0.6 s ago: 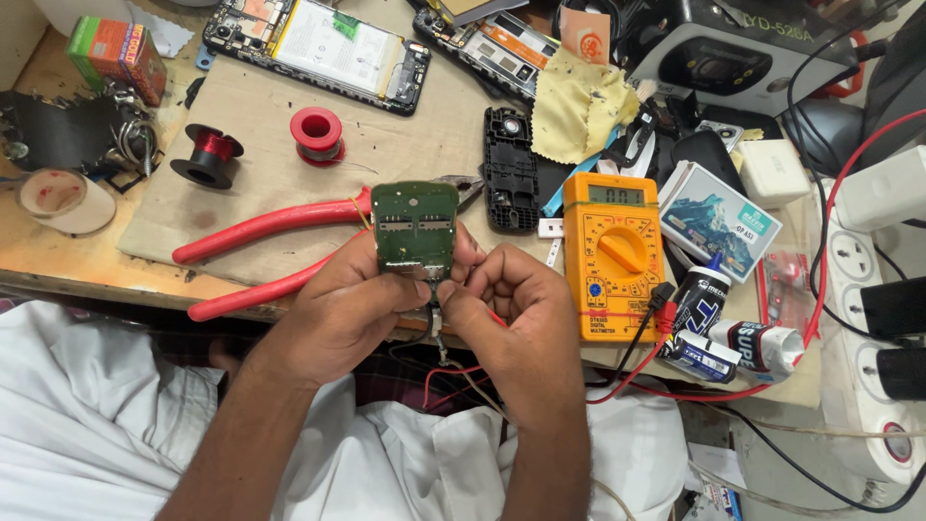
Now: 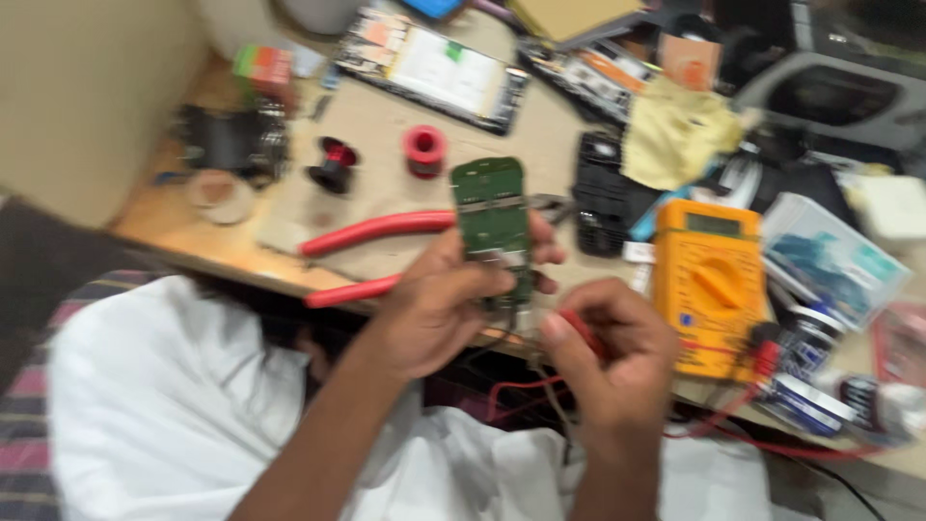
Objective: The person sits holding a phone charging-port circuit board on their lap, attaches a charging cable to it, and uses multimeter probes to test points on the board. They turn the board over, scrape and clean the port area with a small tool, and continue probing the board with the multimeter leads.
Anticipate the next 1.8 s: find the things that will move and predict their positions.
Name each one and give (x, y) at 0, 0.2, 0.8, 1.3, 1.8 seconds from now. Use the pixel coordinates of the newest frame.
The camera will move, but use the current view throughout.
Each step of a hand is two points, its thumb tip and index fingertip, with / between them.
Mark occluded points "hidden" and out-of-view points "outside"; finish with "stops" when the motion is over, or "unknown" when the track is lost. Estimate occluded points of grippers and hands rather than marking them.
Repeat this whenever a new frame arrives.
green phone circuit board: (492, 232) (495, 226) (505, 229) (535, 221) (546, 232)
red multimeter probe: (582, 330) (567, 338) (566, 355) (582, 358) (582, 355)
beige charging cable: (541, 369) (534, 319) (535, 309) (541, 324) (543, 377)
left hand: (506, 281)/(535, 231) (507, 268)/(539, 215) (499, 286)/(543, 219) (531, 276)/(493, 167) (540, 294)/(555, 270)
right hand: (540, 315)/(556, 315) (515, 314)/(545, 301) (532, 298)/(547, 294) (561, 295)/(570, 283) (560, 299)/(573, 288)

